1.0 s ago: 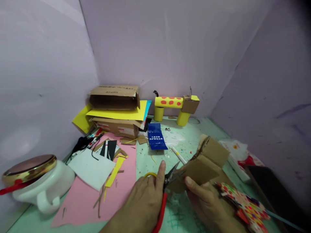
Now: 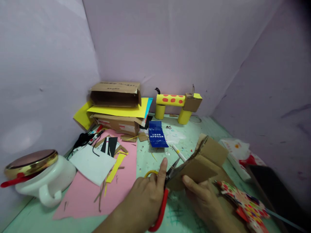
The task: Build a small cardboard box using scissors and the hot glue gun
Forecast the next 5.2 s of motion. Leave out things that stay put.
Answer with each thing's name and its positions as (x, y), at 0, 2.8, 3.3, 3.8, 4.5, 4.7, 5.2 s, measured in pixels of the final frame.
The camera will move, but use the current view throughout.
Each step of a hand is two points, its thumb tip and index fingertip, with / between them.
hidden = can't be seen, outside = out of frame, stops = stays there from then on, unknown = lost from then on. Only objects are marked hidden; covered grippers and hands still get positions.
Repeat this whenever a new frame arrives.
left hand: (159, 187)/(165, 160) (157, 190)/(165, 170) (161, 186)/(165, 167) (158, 191)/(167, 179) (160, 182)/(166, 172) (161, 181)/(168, 177) (162, 181)/(167, 187)
right hand: (183, 175)/(181, 160) (191, 161)/(190, 153) (177, 172)/(174, 167) unknown

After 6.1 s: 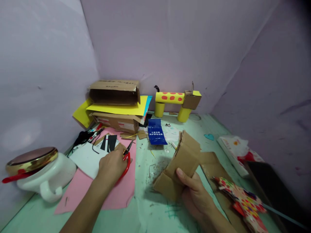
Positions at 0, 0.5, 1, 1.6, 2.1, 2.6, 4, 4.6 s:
red and yellow scissors: (125, 157) (119, 156) stops
cardboard piece with 3040 label: (178, 166) (174, 169) (159, 182) (125, 168) (127, 187) (133, 198) (160, 167) (161, 170)
cardboard piece with blank white sticker: (180, 167) (176, 169) (160, 182) (123, 171) (120, 207) hidden hidden hidden
left hand: (128, 156)/(125, 154) (149, 160)/(148, 155) (150, 158)/(149, 168) (119, 143)/(118, 143) (124, 146)/(127, 151) (137, 150)/(138, 162) (164, 167)/(156, 155) (166, 171)/(160, 161)
right hand: (178, 168)/(173, 158) (170, 176)/(165, 165) (156, 210)/(147, 188) (157, 195)/(155, 196) unknown

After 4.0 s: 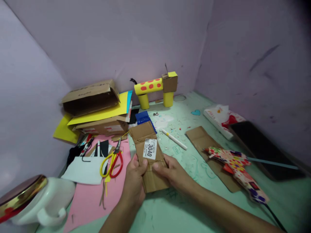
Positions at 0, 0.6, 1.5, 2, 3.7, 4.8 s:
cardboard piece with 3040 label: (150, 158) (153, 160) (152, 165) (162, 173) (173, 185) (164, 166)
cardboard piece with blank white sticker: hidden hidden (157, 182) hidden (158, 160) (139, 147)
left hand: (153, 158)/(146, 147) (155, 160)/(151, 153) (150, 173)/(151, 162) (152, 171)/(150, 157) (137, 171)/(149, 165) (131, 159)/(137, 156)

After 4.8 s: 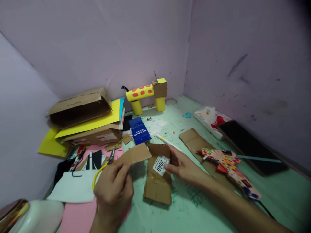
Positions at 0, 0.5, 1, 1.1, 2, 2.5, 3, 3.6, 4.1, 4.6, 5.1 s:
cardboard piece with 3040 label: (159, 173) (168, 176) (168, 192) (168, 192) (168, 192) (168, 192) (168, 192) (168, 192) (168, 192) (168, 192) (168, 178)
cardboard piece with blank white sticker: (133, 156) (139, 170) (157, 175) (143, 171) (146, 185) (152, 180) (170, 172) (173, 180) (166, 176) (162, 162) (184, 149)
left hand: (125, 170)/(131, 166) (132, 183)/(131, 164) (161, 204)/(148, 163) (137, 188)/(141, 160) (141, 172)/(141, 169) (144, 177)/(144, 164) (153, 183)/(147, 163) (166, 192)/(154, 166) (153, 186)/(142, 162) (150, 180)/(141, 156) (155, 163)/(152, 160)
right hand: (164, 166)/(159, 144) (166, 157)/(161, 147) (179, 138)/(168, 138) (182, 138)/(171, 137) (165, 186)/(161, 190) (163, 171)/(163, 175) (174, 146)/(155, 156) (177, 149)/(152, 155) (177, 144)/(154, 149) (170, 179)/(170, 136) (187, 157)/(196, 131)

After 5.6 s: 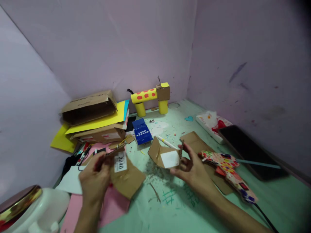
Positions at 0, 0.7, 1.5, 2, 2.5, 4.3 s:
cardboard piece with 3040 label: (123, 171) (148, 157) (150, 161) (144, 159) (151, 162) (156, 174)
cardboard piece with blank white sticker: (167, 157) (167, 165) (159, 166) (155, 166) (156, 166) (154, 161)
left hand: (111, 158)/(112, 154) (162, 179)/(161, 160) (162, 187)/(161, 165) (135, 162)/(128, 150) (143, 159)/(144, 149) (146, 162)/(141, 151)
right hand: (168, 167)/(180, 143) (167, 172)/(166, 169) (163, 183)/(166, 144) (157, 185)/(158, 147) (157, 185)/(158, 144) (158, 158)/(157, 144)

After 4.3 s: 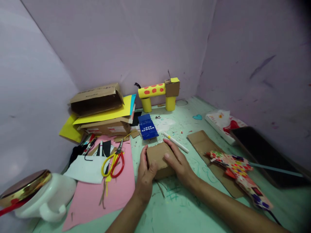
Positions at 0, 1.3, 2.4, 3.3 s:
cardboard piece with 3040 label: (161, 170) (165, 174) (167, 173) (160, 166)
cardboard piece with blank white sticker: (159, 157) (163, 162) stops
left hand: (152, 157)/(147, 146) (149, 154)/(149, 148) (161, 163)/(154, 149) (136, 152)/(135, 148)
right hand: (164, 154)/(163, 140) (169, 153)/(166, 144) (171, 179)/(166, 142) (175, 175)/(171, 150)

